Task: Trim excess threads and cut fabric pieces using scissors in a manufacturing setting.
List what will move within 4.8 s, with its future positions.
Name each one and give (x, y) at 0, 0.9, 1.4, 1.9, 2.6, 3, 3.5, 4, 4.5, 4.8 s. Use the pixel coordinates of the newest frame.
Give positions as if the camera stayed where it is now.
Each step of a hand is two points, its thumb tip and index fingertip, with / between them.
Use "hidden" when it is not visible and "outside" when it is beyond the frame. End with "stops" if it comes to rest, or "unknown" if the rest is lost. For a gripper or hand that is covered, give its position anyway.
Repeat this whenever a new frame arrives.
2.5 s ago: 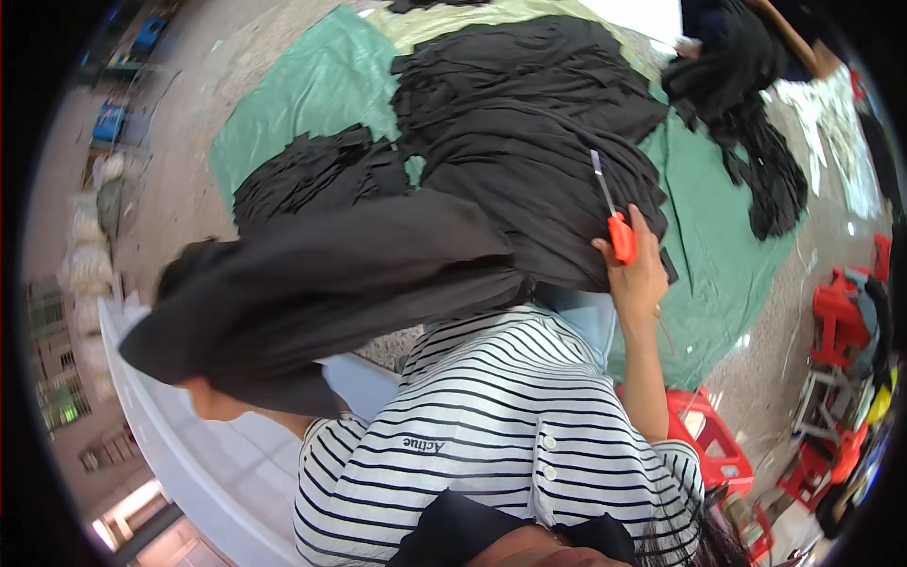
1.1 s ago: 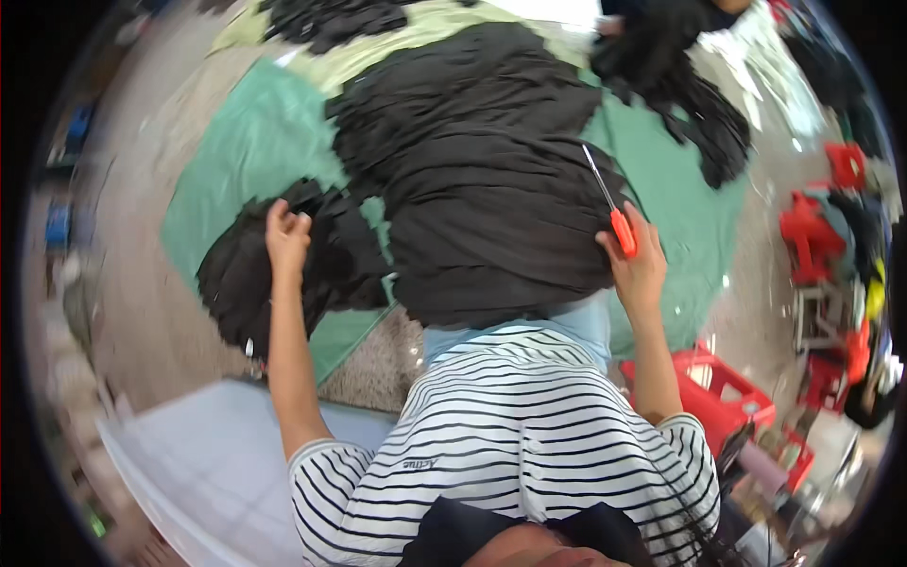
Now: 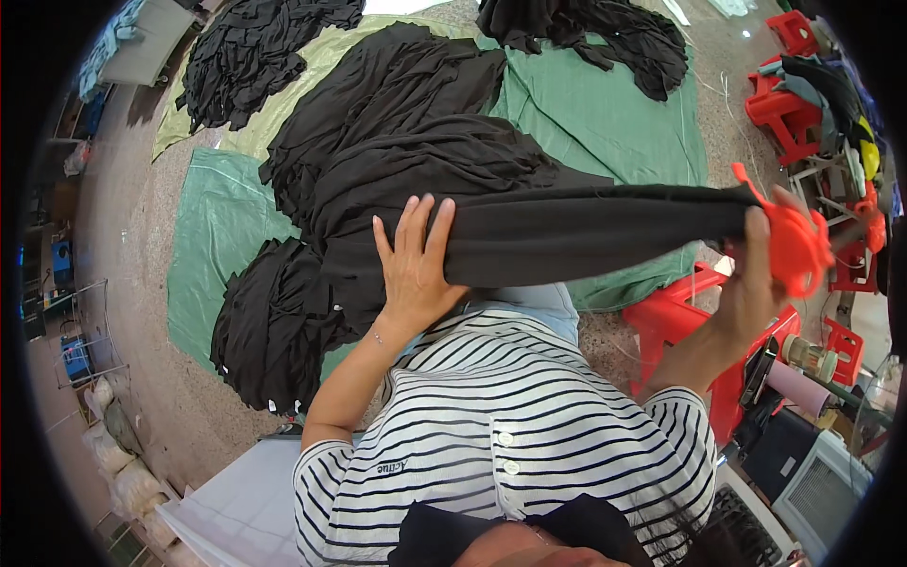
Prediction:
red-handled trimming tool: (794, 244) (780, 70) (626, 137) (587, 189) (516, 75) (460, 86) (668, 141) (606, 193) (586, 260) (624, 274)
black fabric garment: (517, 238) (337, 397) (396, 218) (403, 211) (411, 210) (410, 202) (438, 223) (448, 237) (440, 234) (438, 225)
left hand: (468, 272)/(446, 201) (264, 316)/(236, 276) (383, 347)/(370, 335) (435, 211)/(425, 189) (391, 165)/(361, 145) (418, 116)/(420, 112) (480, 192)/(464, 197) (484, 200)/(480, 203) (482, 187)/(477, 193) (524, 252)/(535, 217)
right hand: (756, 204)/(777, 190) (740, 49)/(757, 26) (610, 148)/(611, 130) (585, 210)/(587, 173) (505, 111)/(500, 74) (462, 122)/(440, 75) (640, 160)/(635, 120) (602, 206)/(605, 175) (577, 273)/(594, 266) (609, 281)/(630, 276)

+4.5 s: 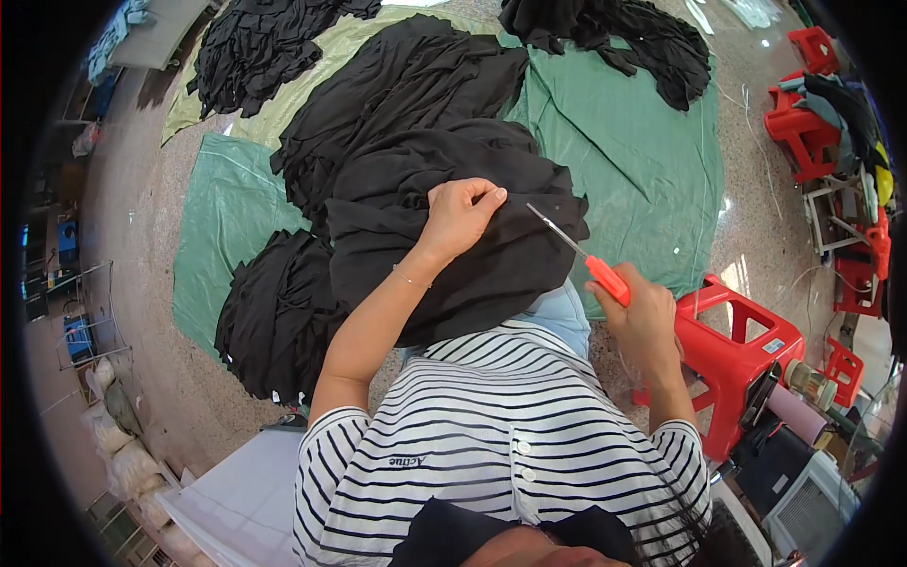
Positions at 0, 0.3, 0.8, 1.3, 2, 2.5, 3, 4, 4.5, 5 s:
red-handled trimming tool: (602, 276) (639, 293) (612, 293) (626, 266) (638, 228) (624, 235) (596, 226) (594, 201) (586, 198) (602, 213)
black fabric garment: (461, 248) (453, 241) (450, 237) (469, 249) (464, 201) (473, 241) (466, 244) (466, 232) stops
left hand: (501, 194)/(495, 199) (540, 263)/(554, 229) (540, 263)/(544, 216) (477, 229)/(471, 210) (537, 92)/(535, 86) (509, 165)/(514, 154) (493, 168)/(493, 159) (493, 146)/(497, 134) (493, 148)/(498, 140) (492, 156)/(501, 139)
right hand: (592, 289)/(610, 283) (624, 300)/(644, 295) (601, 303)/(627, 308) (607, 268)/(625, 263) (615, 231)/(631, 224) (607, 240)/(625, 238) (579, 234)/(606, 234) (578, 209)/(605, 215) (572, 206)/(600, 211) (581, 218)/(602, 213)

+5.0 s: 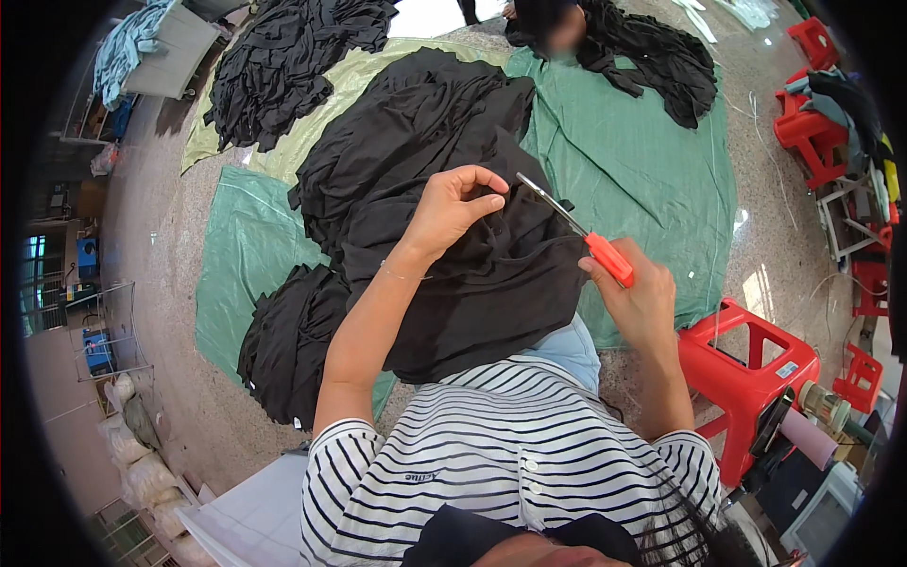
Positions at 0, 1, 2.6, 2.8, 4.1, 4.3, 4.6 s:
red-handled trimming tool: (605, 255) (605, 279) (655, 199) (644, 197) (787, 230) (790, 195) (732, 49)
black fabric garment: (479, 276) (478, 285) (259, 415) (238, 441) (295, 348) stops
black fabric garment: hidden hidden (476, 242) (476, 242) (486, 265) (482, 243) (302, 179)
left hand: (496, 201)/(505, 183) (490, 189)/(482, 173) (192, 464)/(182, 459) (148, 476)/(139, 476) (429, 304)/(416, 268) (361, 278)/(351, 262) (158, 277)/(124, 304)
right hand: (583, 262)/(606, 255) (585, 289)/(608, 279) (629, 203)/(644, 188) (615, 202)/(625, 187) (739, 216)/(788, 180) (739, 176)/(789, 141) (679, 45)/(698, 8)

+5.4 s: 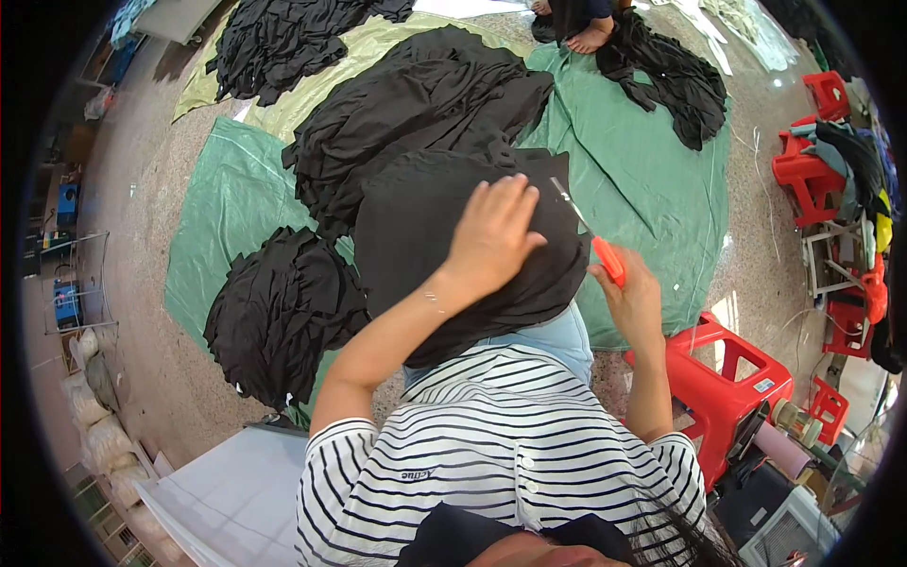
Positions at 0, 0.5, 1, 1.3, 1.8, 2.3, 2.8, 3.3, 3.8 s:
red-handled trimming tool: (605, 257) (597, 255) (624, 286) (621, 283) (616, 263) (597, 235) (596, 210) (600, 210) (590, 201)
black fabric garment: (453, 248) (459, 249) (463, 246) (470, 249) (482, 254) (477, 258) (475, 257) (479, 250) (476, 247)
left hand: (532, 239)/(530, 197) (559, 258)/(557, 213) (554, 272)/(556, 236) unknown
right hand: (595, 265)/(611, 247) (590, 268)/(616, 269) (615, 296)/(633, 298) (611, 292)/(630, 295) (601, 267)/(616, 265) (588, 244)/(605, 241) (583, 221)/(604, 224) (586, 216)/(608, 221) (576, 210)/(599, 212)

